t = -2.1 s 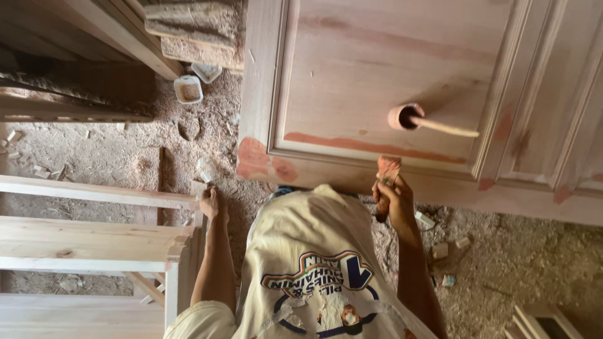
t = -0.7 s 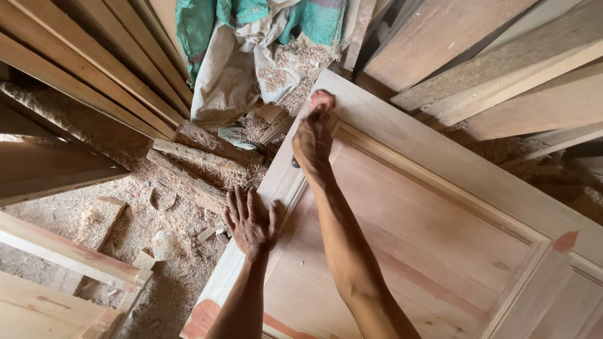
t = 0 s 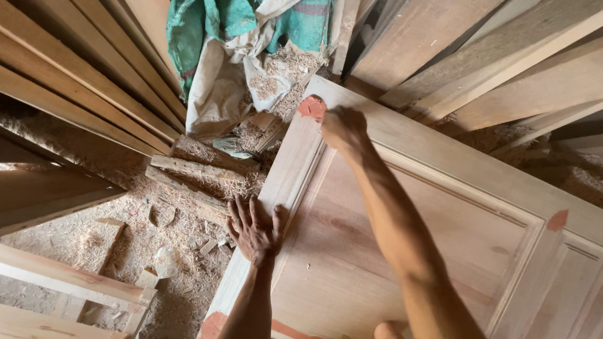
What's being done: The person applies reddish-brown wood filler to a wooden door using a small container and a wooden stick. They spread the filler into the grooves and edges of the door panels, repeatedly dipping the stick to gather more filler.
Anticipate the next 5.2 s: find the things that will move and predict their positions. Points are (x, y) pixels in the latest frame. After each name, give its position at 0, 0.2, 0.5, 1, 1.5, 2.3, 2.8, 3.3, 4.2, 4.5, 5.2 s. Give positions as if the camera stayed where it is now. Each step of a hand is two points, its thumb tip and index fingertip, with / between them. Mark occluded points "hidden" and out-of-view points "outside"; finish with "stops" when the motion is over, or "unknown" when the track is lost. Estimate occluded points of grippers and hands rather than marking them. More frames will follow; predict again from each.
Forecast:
putty knife with dark handle: (327, 121) (320, 108) (318, 103) (331, 97) (344, 87) (346, 104) (351, 220) (335, 223) (375, 247) (389, 253) (333, 268)
left hand: (278, 209)/(249, 196) (283, 209)/(255, 197) (286, 206)/(257, 193) (281, 200)/(256, 186) (285, 201)/(259, 187) (287, 201)/(260, 187) (293, 201)/(264, 185) (292, 205)/(262, 186) (281, 203)/(250, 185) (283, 205)/(254, 184) (285, 210)/(255, 185)
right hand: (330, 118)/(326, 125) (328, 103)/(327, 109) (322, 112)/(322, 117) (345, 96)/(336, 101) (355, 86)/(342, 88) (344, 116)/(345, 117) (354, 225)/(347, 215) (328, 226)/(339, 218) (366, 246)/(381, 233) (381, 256)/(400, 247) (335, 281)/(329, 268)

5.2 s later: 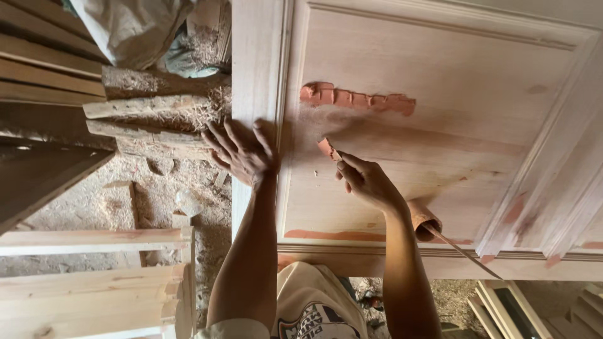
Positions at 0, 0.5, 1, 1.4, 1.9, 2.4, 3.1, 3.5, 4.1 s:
putty knife with dark handle: (333, 153) (341, 169) (316, 180) (311, 175) (313, 170) (304, 181) (360, 173) (392, 178) (340, 173)
left hand: (256, 125)/(217, 118) (262, 124)/(224, 119) (262, 117)/(223, 110) (264, 110)/(224, 103) (264, 106)/(226, 99) (268, 99)/(228, 91) (271, 99)/(229, 92) (272, 99)/(231, 92) (279, 105)/(239, 100)
right hand: (338, 166)/(332, 154) (336, 174)/(327, 176) (323, 190)/(320, 187) (303, 189)/(317, 169) (310, 190)/(318, 170) (297, 196)/(306, 174) (347, 192)/(362, 169) (378, 197)/(397, 174) (344, 186)/(343, 172)

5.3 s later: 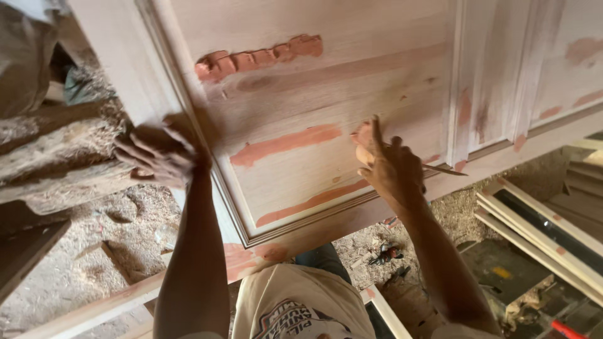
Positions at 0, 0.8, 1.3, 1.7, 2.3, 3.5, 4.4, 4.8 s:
putty knife with dark handle: (369, 139) (388, 79) (354, 153) (363, 156) (384, 136) (351, 132) (409, 129) (418, 128)
small filler cup with wooden stick: (371, 153) (413, 62) (439, 73) stops
left hand: (160, 118)/(120, 132) (165, 115)/(120, 123) (167, 103)/(118, 109) (163, 101)/(116, 111) (154, 97)/(103, 106) (147, 107)/(102, 113) unknown
right hand: (364, 174)/(380, 117) (384, 97)/(398, 61) (347, 170)/(358, 154) (359, 161)/(367, 147) (379, 147)/(387, 130) (353, 127)/(348, 129) (407, 134)/(406, 128) (412, 135)/(418, 122)

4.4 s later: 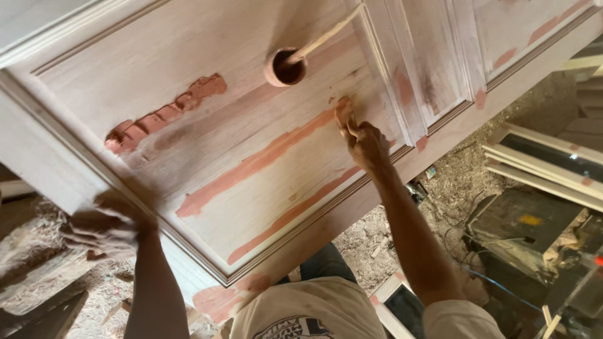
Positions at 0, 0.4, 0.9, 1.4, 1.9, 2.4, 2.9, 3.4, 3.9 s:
putty knife with dark handle: (347, 121) (349, 119) (354, 114) (377, 112) (345, 129) (347, 104) (343, 108) (134, 185) (123, 200)
right hand: (346, 127)/(345, 120) (345, 128)/(348, 113) (358, 122)/(356, 120) (375, 119)/(368, 114) (338, 126)/(341, 139) (349, 111)/(345, 97) (335, 108)/(331, 95) (146, 200)/(128, 175) (131, 197)/(114, 193)

